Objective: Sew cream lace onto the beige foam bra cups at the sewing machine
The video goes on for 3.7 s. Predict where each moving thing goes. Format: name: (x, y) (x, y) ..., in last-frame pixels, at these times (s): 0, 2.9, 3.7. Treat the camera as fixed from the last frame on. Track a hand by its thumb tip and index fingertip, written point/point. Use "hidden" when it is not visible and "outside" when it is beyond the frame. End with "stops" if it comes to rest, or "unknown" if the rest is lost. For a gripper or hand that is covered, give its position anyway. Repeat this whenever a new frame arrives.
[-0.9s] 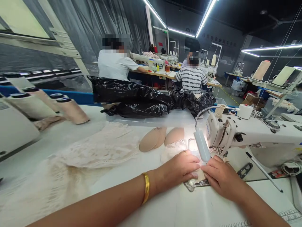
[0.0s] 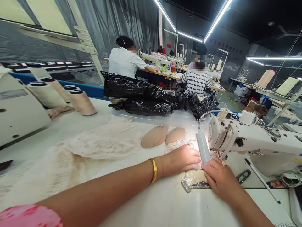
beige foam bra cup with cream lace attached: (185, 150) (196, 180) (198, 181)

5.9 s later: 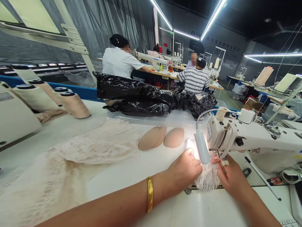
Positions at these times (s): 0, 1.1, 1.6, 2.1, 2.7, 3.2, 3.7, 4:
beige foam bra cup with cream lace attached: (204, 171) (199, 171) (202, 172) (201, 168) (202, 169) (201, 169) (201, 168) (197, 164)
right hand: (221, 166)/(213, 163) (212, 172)/(203, 170) (214, 170)/(203, 165) (215, 170)/(202, 161) (217, 168)/(208, 162) (218, 163)/(212, 163) (217, 172)/(209, 173) (214, 177)/(206, 181)

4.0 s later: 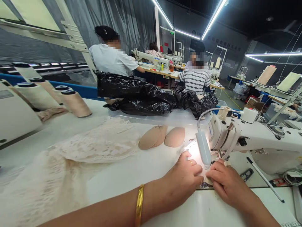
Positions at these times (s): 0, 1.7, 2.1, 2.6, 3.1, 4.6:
beige foam bra cup with cream lace attached: (198, 164) (194, 145) stops
cream lace piece: hidden (79, 200) outside (162, 211) (167, 213) outside
beige foam bra cup: (175, 137) (175, 137) (175, 137) (175, 137) (178, 135) outside
left hand: (192, 182)/(193, 186) (97, 147)/(98, 159) (157, 223)/(165, 207) (161, 201)/(162, 197) (173, 142)/(177, 145) outside
right hand: (215, 178)/(208, 182) outside/(164, 190) (177, 187)/(167, 187) (192, 181)/(188, 188) (191, 175)/(191, 173) outside/(188, 216)

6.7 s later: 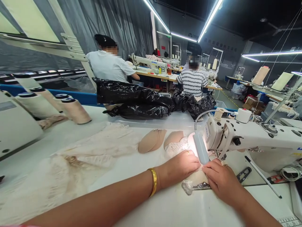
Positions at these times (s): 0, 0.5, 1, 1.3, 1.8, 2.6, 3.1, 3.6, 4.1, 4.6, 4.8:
cream lace piece: (178, 149) (179, 148) (177, 147) (177, 147) (169, 198) (180, 215) (183, 209) (184, 191) (196, 207) (205, 205) (205, 205)
beige foam bra cup: (193, 165) (193, 162) (192, 160) (192, 158) (177, 203) (186, 218) (191, 213) (192, 200) (201, 183) (204, 180) (203, 179)
left hand: (198, 166)/(199, 171) (198, 164)/(199, 168) (196, 164)/(195, 168) (191, 158)/(195, 162) (161, 218)/(180, 204) (166, 200)/(180, 192) (172, 199)/(186, 188) (189, 199)/(200, 195) (175, 195)/(181, 204) (178, 197)/(189, 202) (179, 197)/(190, 201)
right hand: (211, 175)/(202, 174) (211, 173)/(203, 173) (212, 173)/(202, 172) (211, 172)/(202, 173) (183, 218)/(187, 191) (196, 218)/(204, 178) (197, 213)/(206, 176) (204, 219)/(209, 177) (212, 172)/(201, 177) (212, 172)/(201, 172) (213, 172)/(202, 173)

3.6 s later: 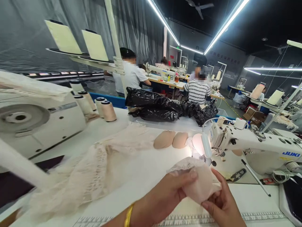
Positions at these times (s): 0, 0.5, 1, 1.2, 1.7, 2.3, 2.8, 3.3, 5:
cream lace piece: (193, 175) (199, 193) (206, 194) (206, 194) (205, 192) (203, 184) (204, 176) (203, 176) (199, 155)
beige foam bra cup: (198, 182) (203, 177) (205, 175) (205, 174) (204, 172) (202, 166) (202, 163) (201, 161) (203, 167)
left hand: (199, 173)/(205, 175) (182, 183)/(188, 189) (185, 185)/(193, 189) (185, 185)/(194, 189) (185, 181)/(194, 186) (187, 172)/(190, 174) (195, 168)/(196, 170) (191, 170)/(192, 170) (192, 163)/(195, 169)
right hand: (206, 199)/(210, 172) (213, 169)/(203, 172) (212, 169)/(204, 169) (213, 170)/(204, 169) (214, 170)/(205, 170) (215, 171)/(209, 177) (218, 164)/(211, 163) (217, 164)/(212, 163) (212, 167)/(207, 165)

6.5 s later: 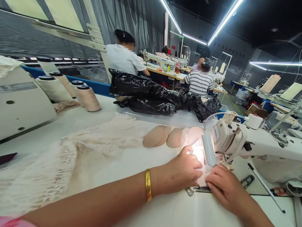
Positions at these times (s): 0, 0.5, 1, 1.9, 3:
cream lace piece: (198, 156) (198, 155) (194, 144) (190, 167) (185, 156)
beige foam bra cup: (203, 172) (202, 169) (198, 151) (193, 170) (197, 166)
left hand: (196, 177)/(191, 180) (198, 176)/(190, 182) (197, 154)/(195, 159) (176, 179)/(185, 183) (192, 174)/(194, 180)
right hand: (211, 183)/(207, 186) (211, 180)/(206, 184) (211, 172)/(207, 170) (213, 171)/(208, 170) (212, 175)/(204, 171)

